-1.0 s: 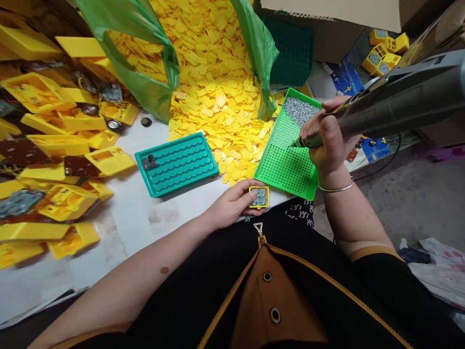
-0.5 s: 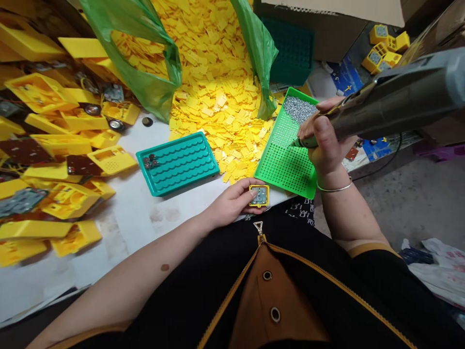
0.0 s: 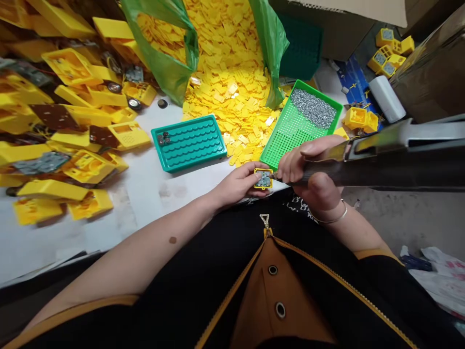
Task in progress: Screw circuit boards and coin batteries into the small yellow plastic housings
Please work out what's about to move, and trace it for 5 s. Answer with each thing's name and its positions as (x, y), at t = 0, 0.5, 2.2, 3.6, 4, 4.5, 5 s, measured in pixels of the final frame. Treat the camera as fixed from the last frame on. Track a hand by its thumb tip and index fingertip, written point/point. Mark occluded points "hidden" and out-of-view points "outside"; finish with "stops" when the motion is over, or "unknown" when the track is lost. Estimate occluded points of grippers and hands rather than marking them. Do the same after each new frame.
electric screwdriver: (385, 163) (363, 168) (362, 229) stops
small yellow plastic housing: (263, 178) (263, 179) (212, 197) (153, 187) (164, 189) (163, 185) (154, 186)
silver coin battery: hidden hidden (166, 136) (166, 136) (166, 136) (161, 156) (156, 181)
left hand: (267, 175)/(269, 170) (266, 174)/(270, 169) (221, 205)/(218, 180) (147, 188)/(158, 170) (155, 192)/(165, 173) (146, 189)/(163, 171) (148, 188)/(155, 169)
right hand: (312, 182)/(309, 155) (297, 180)/(293, 155) (213, 186)/(203, 172) (152, 174)/(150, 176) (157, 180)/(174, 177) (170, 131)/(177, 138) (148, 185)/(164, 184)

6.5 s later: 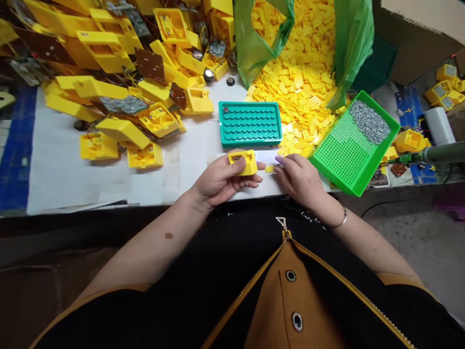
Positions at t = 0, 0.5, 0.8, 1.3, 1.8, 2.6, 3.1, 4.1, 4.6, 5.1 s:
electric screwdriver: (445, 153) (445, 153) (445, 153) (445, 153) (445, 153) (445, 153) outside outside outside outside
small yellow plastic housing: (243, 163) (250, 164) (251, 168) (254, 165) (258, 169) (256, 173) (308, 181) (311, 174) (307, 174) (306, 177)
small yellow battery cover: (270, 169) (276, 161) (275, 162) (272, 162) (259, 165) (258, 167) (311, 176) (313, 168) (310, 168) (308, 172)
silver coin battery: (240, 158) (249, 159) (251, 160) (253, 162) hidden hidden hidden hidden hidden hidden
left hand: (251, 158)/(251, 158) (249, 148)/(259, 157) (253, 150)/(261, 161) (265, 172)/(259, 156) (272, 179)/(266, 160) (264, 164)/(261, 162) (319, 179)/(315, 180) (322, 170)/(316, 175) (311, 163)/(315, 170) (312, 163)/(312, 170)
right hand: (273, 171)/(272, 164) (283, 164)/(281, 167) (267, 176)/(262, 176) (275, 164)/(275, 165) (263, 170)/(264, 152) (273, 173)/(271, 159) outside (415, 98)/(403, 87) (440, 107)/(427, 93) (404, 184)/(428, 158)

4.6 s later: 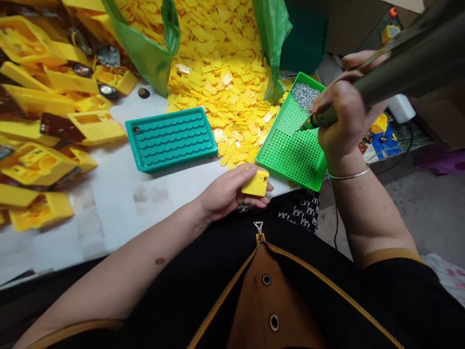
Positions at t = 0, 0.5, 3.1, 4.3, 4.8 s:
electric screwdriver: (392, 73) hidden (357, 235) stops
small yellow plastic housing: hidden hidden (83, 294) (176, 203) (197, 227)
small circuit board with wired speaker: hidden hidden hidden (182, 168) (209, 189)
left hand: (256, 170)/(264, 175) (256, 170)/(261, 176) (16, 311)/(93, 279) (185, 220)/(161, 180) (205, 235)/(202, 208)
right hand: (351, 82)/(346, 64) (303, 209)/(321, 167) (224, 268)/(221, 201) (211, 190)/(216, 176) (235, 195)/(239, 192)

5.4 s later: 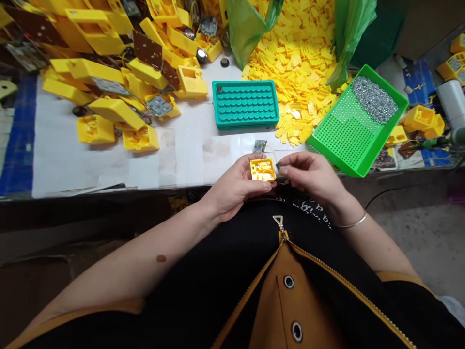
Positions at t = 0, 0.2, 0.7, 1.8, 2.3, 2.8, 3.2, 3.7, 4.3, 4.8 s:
small yellow plastic housing: (262, 170) (262, 165) (257, 158) (254, 171) (253, 175) (250, 165) (253, 167) stops
small circuit board with wired speaker: (259, 146) (265, 142) (271, 141) (269, 154) (270, 155) (267, 173) (262, 169) (259, 174) (264, 177) (255, 170)
left hand: (272, 187)/(265, 160) (274, 180)/(266, 152) (268, 172)/(260, 145) (264, 167)/(262, 158) (264, 169)/(261, 164) (259, 179)/(258, 155) (258, 171)/(262, 153) (264, 183)/(268, 155) (260, 191)/(270, 153) (258, 178)/(269, 154)
right hand: (277, 168)/(279, 164) (268, 173)/(270, 166) (267, 163)/(263, 163) (269, 164)/(274, 143) (271, 169)/(265, 148) (263, 177)/(259, 175) (268, 173)/(255, 161) (269, 175)/(246, 158) (269, 179)/(261, 173) (265, 173)/(252, 167)

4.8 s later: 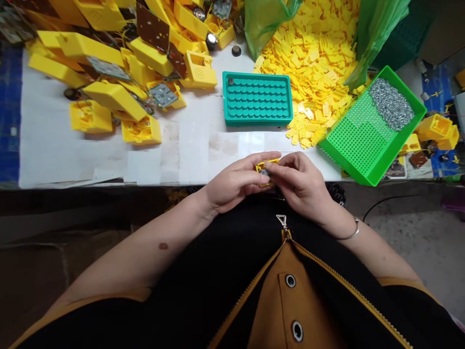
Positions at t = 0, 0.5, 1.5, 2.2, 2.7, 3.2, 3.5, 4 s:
small yellow plastic housing: (266, 171) (267, 170) (325, 171) (320, 167) stops
small circuit board with wired speaker: (266, 173) (267, 171) (325, 171) stops
left hand: (270, 181)/(281, 156) (266, 165)/(277, 154) (322, 176)/(333, 163) (323, 170)/(328, 161) (326, 170)/(328, 162) (327, 171)/(334, 157) (328, 171)/(336, 158) (328, 172)/(337, 161)
right hand: (276, 177)/(263, 170) (275, 172)/(270, 163) outside outside outside unknown

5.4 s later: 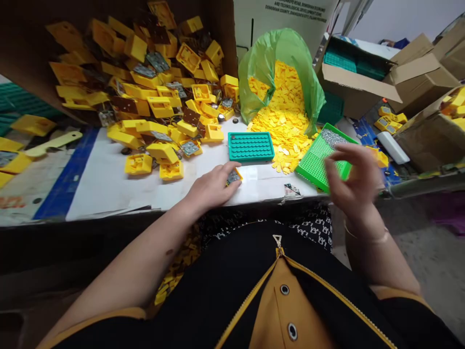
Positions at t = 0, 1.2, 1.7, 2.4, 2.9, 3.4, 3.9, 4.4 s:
small yellow plastic housing: (234, 177) (225, 169) (227, 169) (228, 167) (226, 167) (227, 167) (232, 165) (245, 166)
teal battery tray: (251, 145) (251, 145) (248, 142) (344, 115) (332, 114) (328, 109) hidden hidden
silver coin battery: hidden (227, 164) (227, 165) (227, 164) (225, 163) (225, 164) (230, 161) (243, 163)
left hand: (240, 181)/(237, 166) (221, 163)/(226, 156) (219, 161)/(228, 158) (222, 158)/(228, 157) (220, 157)/(225, 157) (222, 158)/(227, 157) (228, 157)/(233, 155) (239, 159)/(244, 157)

